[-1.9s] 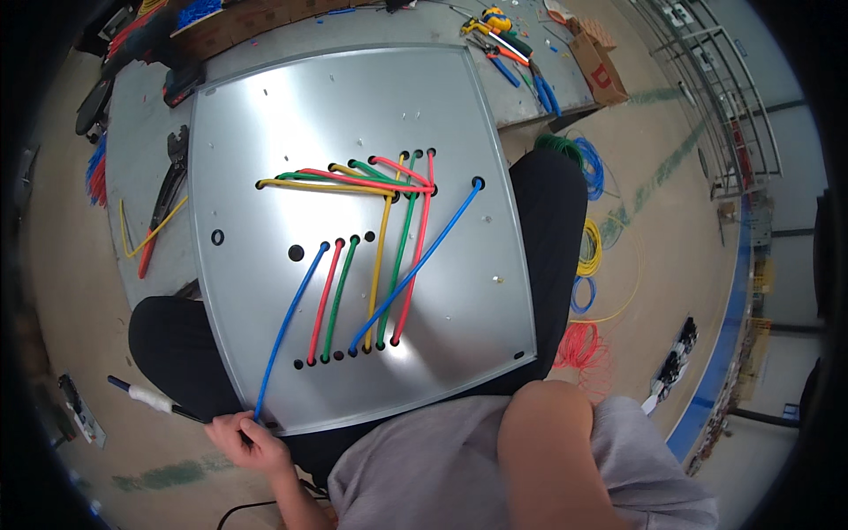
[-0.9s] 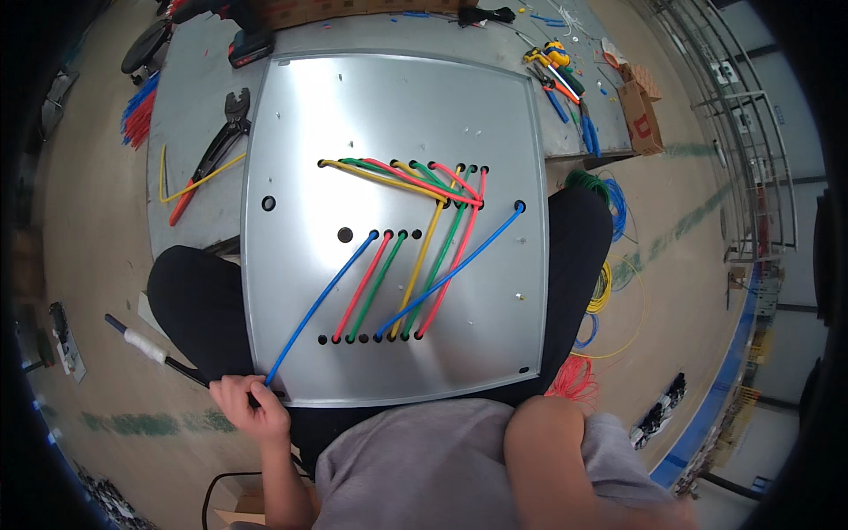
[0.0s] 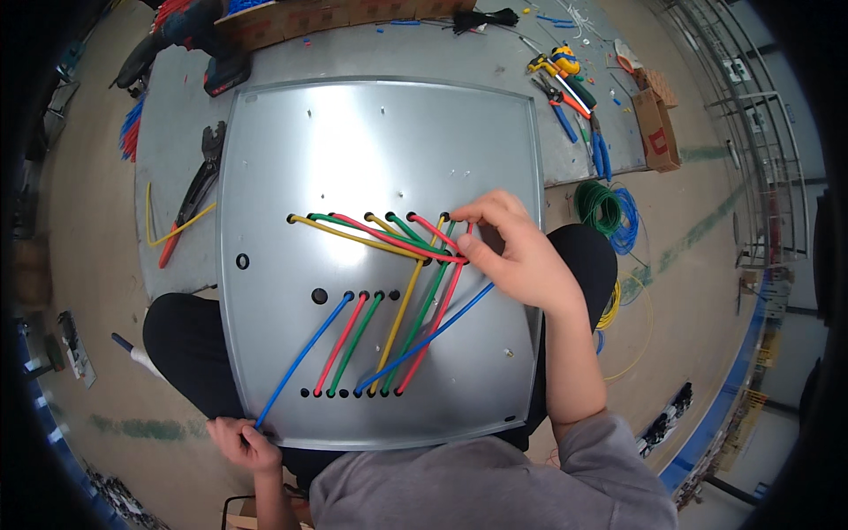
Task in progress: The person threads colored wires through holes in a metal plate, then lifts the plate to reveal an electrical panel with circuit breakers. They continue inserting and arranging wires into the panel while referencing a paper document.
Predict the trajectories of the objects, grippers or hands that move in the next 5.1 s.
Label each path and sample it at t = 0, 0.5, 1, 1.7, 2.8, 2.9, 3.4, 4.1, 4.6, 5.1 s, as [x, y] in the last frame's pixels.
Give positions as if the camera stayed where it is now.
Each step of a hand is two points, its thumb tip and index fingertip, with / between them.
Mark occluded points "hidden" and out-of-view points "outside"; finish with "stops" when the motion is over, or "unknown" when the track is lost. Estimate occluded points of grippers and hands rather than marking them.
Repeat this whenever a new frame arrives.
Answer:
blue wire: [299, 355] [299, 356] [299, 351] [299, 346] [297, 347] [297, 347] [299, 352] [301, 353] [328, 343] [327, 338]
left hand: [248, 424]/[251, 427] [247, 422]/[250, 426] [247, 420]/[252, 424] [244, 417]/[251, 420] [242, 416]/[251, 422] [242, 416]/[251, 422] [257, 424]/[255, 422] [265, 425]/[260, 424] [313, 399]/[306, 377] [312, 393]/[307, 374]
right hand: [462, 243]/[460, 220] [465, 242]/[461, 220] [462, 237]/[458, 218] [459, 232]/[456, 216] [460, 231]/[456, 215] [460, 231]/[456, 214] [459, 224]/[456, 210] stops

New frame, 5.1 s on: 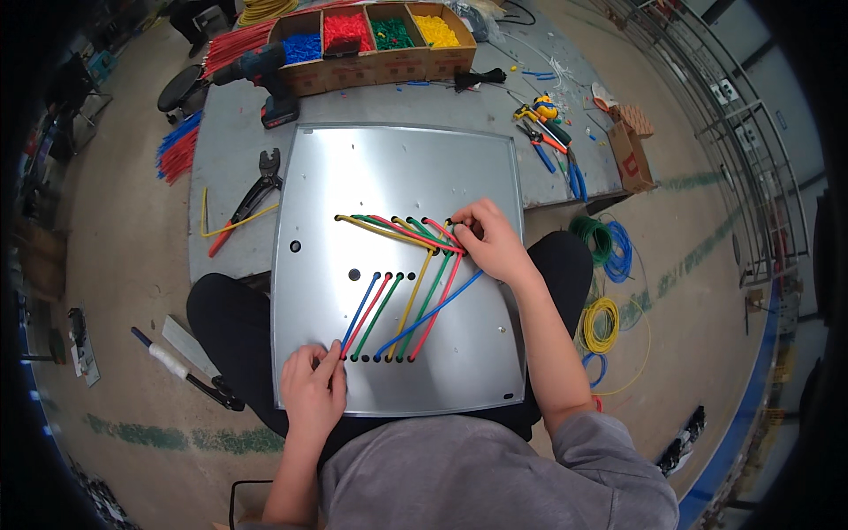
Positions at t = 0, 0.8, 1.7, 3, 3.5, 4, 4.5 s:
blue wire: [358, 315] [352, 324] [339, 357] stops
left hand: [340, 365]/[338, 346] [340, 363]/[337, 346] [275, 397]/[267, 407] [278, 397]/[270, 408] [274, 397]/[276, 412] [264, 393]/[288, 398] [254, 376]/[261, 374]
right hand: [459, 229]/[458, 223] [458, 230]/[457, 223] [536, 371]/[537, 367] [520, 383]/[525, 410] [528, 380]/[530, 413] [535, 375]/[540, 413] [546, 363]/[547, 400]

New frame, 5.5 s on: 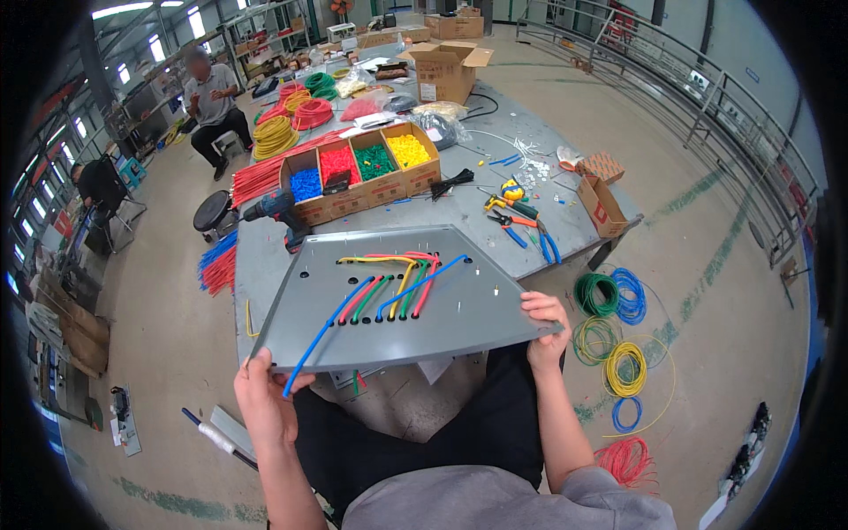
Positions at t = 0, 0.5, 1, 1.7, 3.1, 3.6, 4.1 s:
metal panel with circuit breakers: [395, 294] [382, 218] [366, 165] [373, 147] stops
left hand: [257, 348]/[274, 346] [217, 247]/[248, 243] [277, 278]/[288, 287] [338, 310]/[336, 315] [351, 320]/[347, 323] stops
right hand: [541, 338]/[532, 309] [533, 187]/[522, 193] [477, 80]/[465, 96] [459, 45]/[451, 59] [457, 45]/[453, 60] [455, 47]/[449, 66] [458, 48]/[450, 69]

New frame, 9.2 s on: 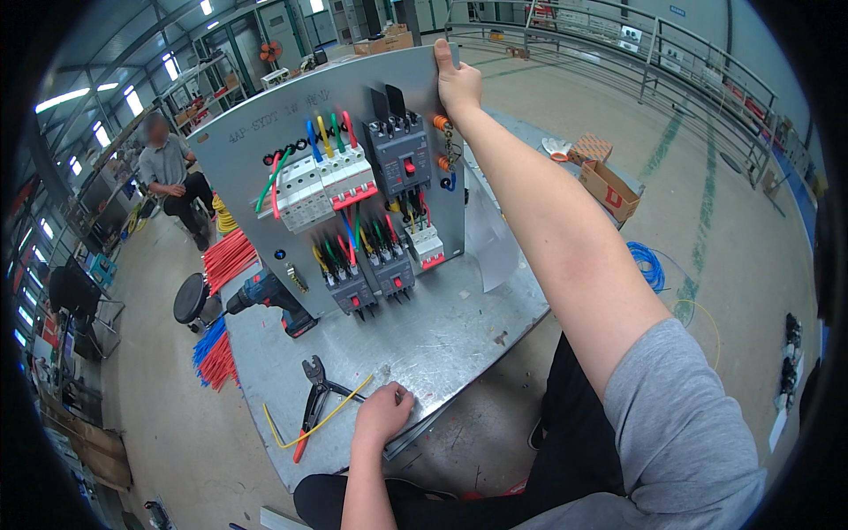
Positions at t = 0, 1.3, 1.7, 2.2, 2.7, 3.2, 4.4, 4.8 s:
metal panel with circuit breakers: [342, 188] [343, 187] [345, 187] [341, 189] [349, 189] [339, 187] [449, 350] [452, 357]
left hand: [411, 396]/[403, 396] [411, 394]/[402, 395] [413, 394]/[404, 395] [411, 394]/[402, 395] [384, 373]/[380, 374] [253, 371]/[280, 363] outside/[382, 503] outside/[400, 510]
right hand: [436, 41]/[437, 75] [440, 39]/[441, 79] [439, 40]/[440, 78] [439, 41]/[439, 78] [457, 39]/[451, 72] [480, 39]/[465, 70] [662, 321]/[619, 299] [653, 343]/[621, 331]

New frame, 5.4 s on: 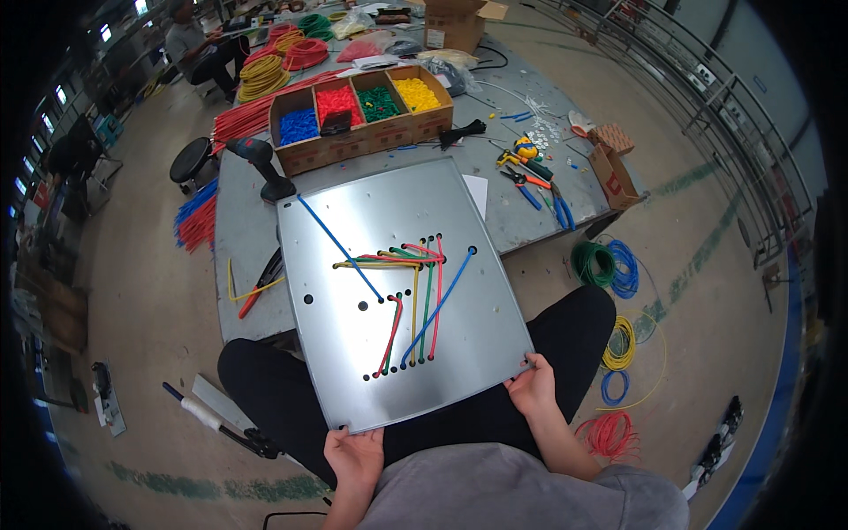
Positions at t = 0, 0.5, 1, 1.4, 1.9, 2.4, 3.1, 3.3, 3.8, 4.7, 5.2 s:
metal panel with circuit breakers: [400, 291] [399, 295] [397, 296] [396, 296] [395, 298] [395, 298] [393, 299] [394, 300] [392, 298] [385, 300] [389, 312]
red wire: [392, 334] [392, 334] [392, 334] [392, 334] [378, 333] [376, 334] [384, 328] [385, 328] [386, 341] [386, 332] [505, 321]
left hand: [345, 428]/[350, 401] [341, 434]/[336, 410] [332, 436]/[336, 415] [337, 440]/[351, 431] [367, 366]/[359, 366] [372, 364]/[363, 366] [378, 356]/[372, 360] [381, 357]/[377, 362] [428, 426]/[421, 425] [399, 423]/[405, 401] [396, 437]/[406, 419]
right hand: [528, 353]/[526, 358] [520, 374]/[516, 354] [525, 383]/[515, 376] [528, 387]/[517, 380] [492, 412]/[478, 409] [470, 419]/[460, 424] [467, 399]/[449, 397] [453, 415]/[440, 422] [410, 328]/[405, 335] [401, 281]/[396, 302] [519, 306]/[517, 337]

